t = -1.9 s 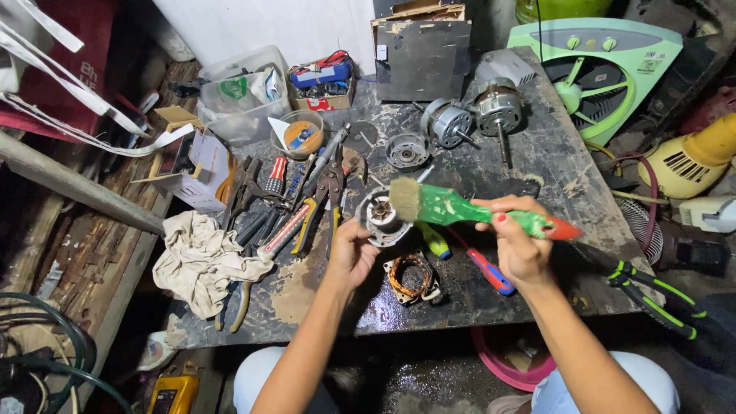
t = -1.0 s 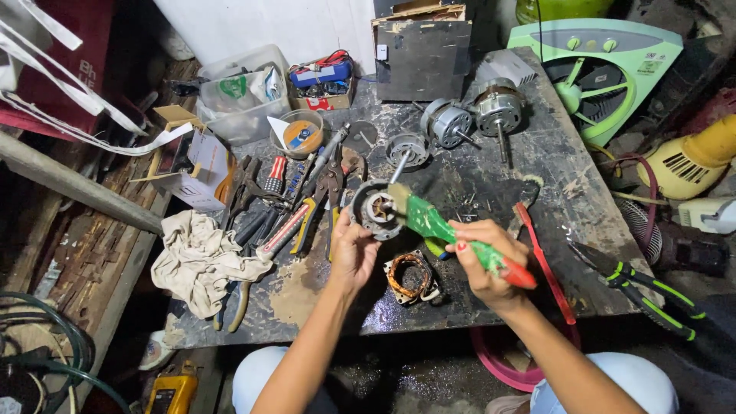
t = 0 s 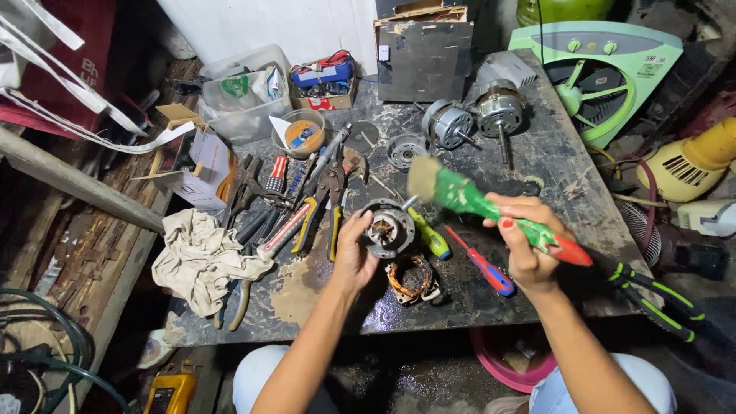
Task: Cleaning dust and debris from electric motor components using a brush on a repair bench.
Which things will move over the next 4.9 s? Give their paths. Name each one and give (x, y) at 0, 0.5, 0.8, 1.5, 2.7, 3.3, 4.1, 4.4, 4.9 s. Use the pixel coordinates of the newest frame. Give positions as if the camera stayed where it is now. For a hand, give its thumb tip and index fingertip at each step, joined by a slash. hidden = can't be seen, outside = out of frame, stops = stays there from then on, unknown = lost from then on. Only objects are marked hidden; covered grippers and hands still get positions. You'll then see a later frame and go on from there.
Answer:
green paintbrush with red-tipped handle: (492, 212) (495, 215) (496, 211) (493, 219) (497, 218) (487, 222) (483, 226) (489, 213) (486, 210)
round metal motor housing with rotor shaft: (385, 229) (386, 233) (375, 235) (369, 238) (363, 244) (361, 250) (371, 227) (370, 219) (371, 219)
left hand: (372, 215)/(377, 208) (366, 210)/(378, 212) (353, 208)/(375, 210) (351, 214)/(368, 218) (345, 215)/(367, 217) (349, 216)/(372, 224) (343, 208)/(356, 209) (344, 204)/(346, 203) (346, 209)/(352, 207)
right hand: (502, 219)/(502, 216) (509, 217)/(505, 215) (517, 209)/(512, 206) (512, 216)/(506, 213) (507, 215)/(505, 212) (515, 218)/(506, 216) (493, 223)/(488, 219) (505, 210)/(502, 206) (505, 207)/(503, 204)

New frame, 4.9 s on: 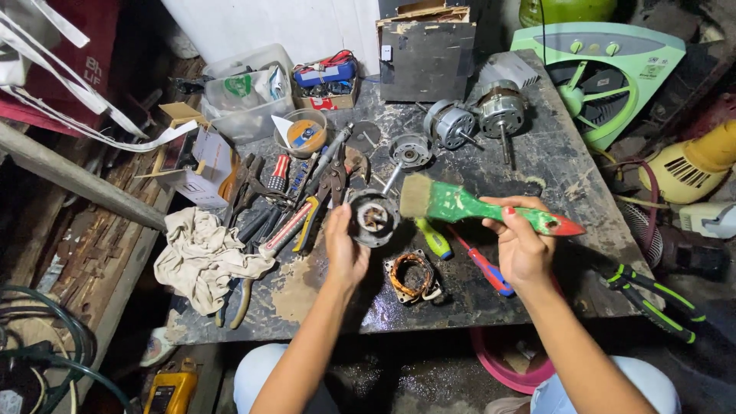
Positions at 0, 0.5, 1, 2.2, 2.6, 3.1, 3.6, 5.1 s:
green paintbrush with red-tipped handle: (488, 210) (488, 210) (488, 214) (490, 211) (502, 207) (481, 219) (495, 210) (471, 222)
round metal motor housing with rotor shaft: (373, 219) (360, 212) (369, 213) (379, 220) (379, 221) (379, 220) (383, 224) (385, 228)
left hand: (347, 208)/(354, 207) (342, 213)/(350, 202) (366, 213)/(349, 205) (383, 235)/(362, 205) (380, 233)/(362, 203) (381, 236)/(360, 205) (392, 244)/(371, 212) (382, 249)/(387, 226)
right hand: (506, 208)/(504, 204) (513, 206)/(509, 203) (507, 208)/(504, 205) (510, 221)/(511, 213) (522, 209)/(523, 203) (492, 227)/(495, 224) (496, 215)/(501, 218) (474, 224)/(476, 220)

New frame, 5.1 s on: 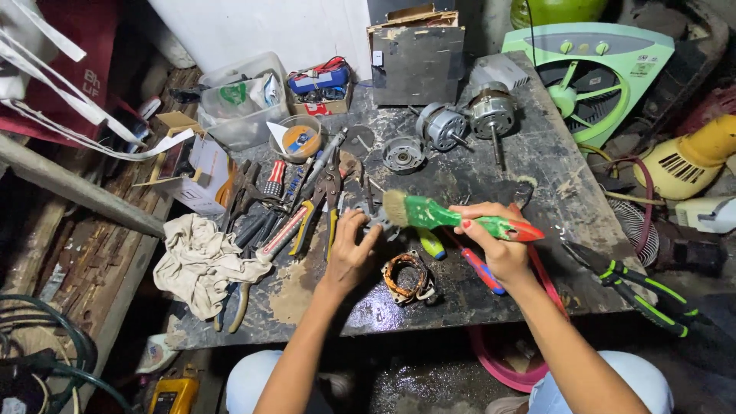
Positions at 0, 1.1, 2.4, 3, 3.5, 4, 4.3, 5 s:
green paintbrush with red-tipped handle: (460, 220) (457, 213) (468, 213) (469, 211) (450, 231) (465, 212) (463, 218) (462, 218)
left hand: (375, 248)/(379, 226) (368, 225)/(363, 224) (365, 223)/(362, 218) (358, 224)/(355, 218) (363, 225)/(358, 220) (367, 228)/(360, 226) (368, 229)/(362, 226) (361, 225)/(355, 224)
right hand: (463, 221)/(465, 217) (460, 214)/(463, 211) (479, 205)/(480, 203) (475, 209)/(478, 203) (456, 229)/(458, 223) (469, 214)/(471, 212) (467, 218)/(470, 214) (466, 220)/(467, 217)

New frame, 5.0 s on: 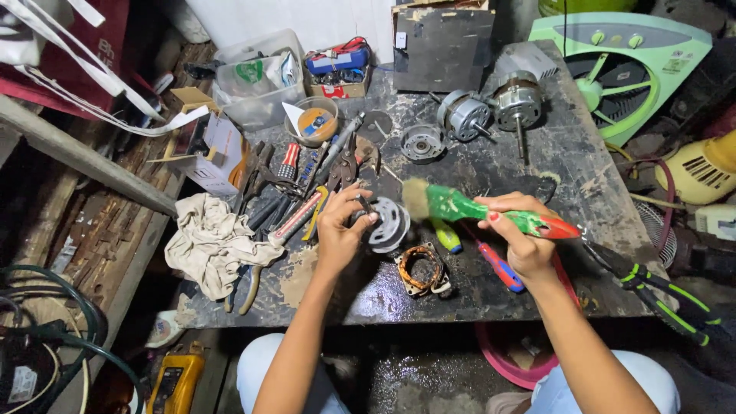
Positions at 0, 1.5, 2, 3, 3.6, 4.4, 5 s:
green paintbrush with red-tipped handle: (485, 213) (486, 219) (468, 233) (466, 239) (481, 227) (465, 236) (477, 233)
right hand: (489, 216)/(491, 212) (497, 219)/(497, 213) (476, 229)/(478, 226) (470, 236)/(470, 233) (492, 223)/(492, 219) (467, 236)/(471, 231) (484, 232)/(485, 228)

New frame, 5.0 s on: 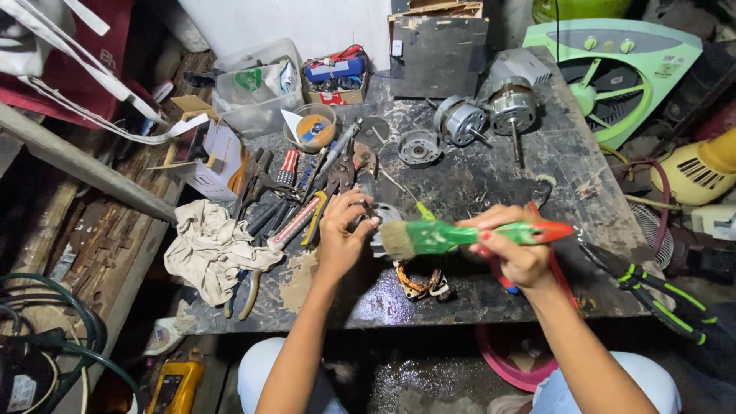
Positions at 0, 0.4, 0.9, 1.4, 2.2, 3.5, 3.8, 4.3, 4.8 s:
green paintbrush with red-tipped handle: (474, 236) (462, 240) (483, 218) (466, 237) (478, 225) (467, 236) (464, 242) (480, 225) (470, 237)
right hand: (481, 234)/(482, 231) (464, 237)/(466, 233) (489, 220)/(490, 216) (474, 234)/(475, 230) (484, 224)/(485, 218) (473, 233)/(474, 229) (466, 242)/(468, 236) (486, 224)/(487, 219) (478, 235)/(480, 231)

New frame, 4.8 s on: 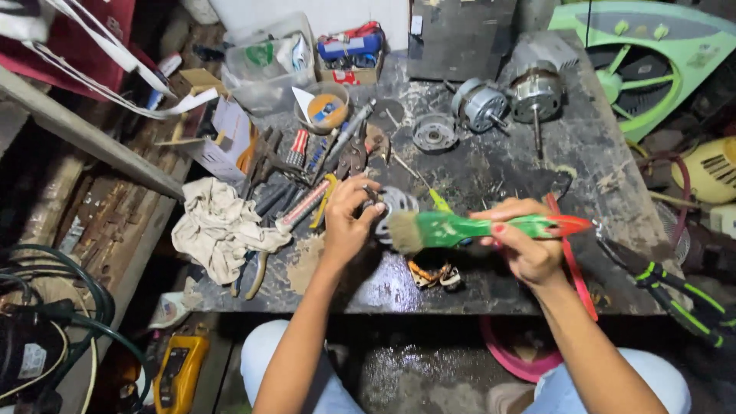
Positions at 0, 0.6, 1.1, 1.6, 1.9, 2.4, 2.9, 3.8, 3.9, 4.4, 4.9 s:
green paintbrush with red-tipped handle: (485, 229) (499, 211) (476, 228) (498, 213) (491, 216) (481, 226) (489, 218) (491, 227) (500, 223) (493, 211) (504, 218)
right hand: (494, 227)/(496, 223) (505, 213)/(507, 209) (484, 226)/(487, 222) (506, 213)/(507, 210) (495, 214)/(498, 210) (491, 226)/(493, 221) (493, 218)/(495, 213) (498, 227)/(500, 226) (512, 222)/(512, 219) (498, 212)/(501, 208) (520, 214)/(518, 209)

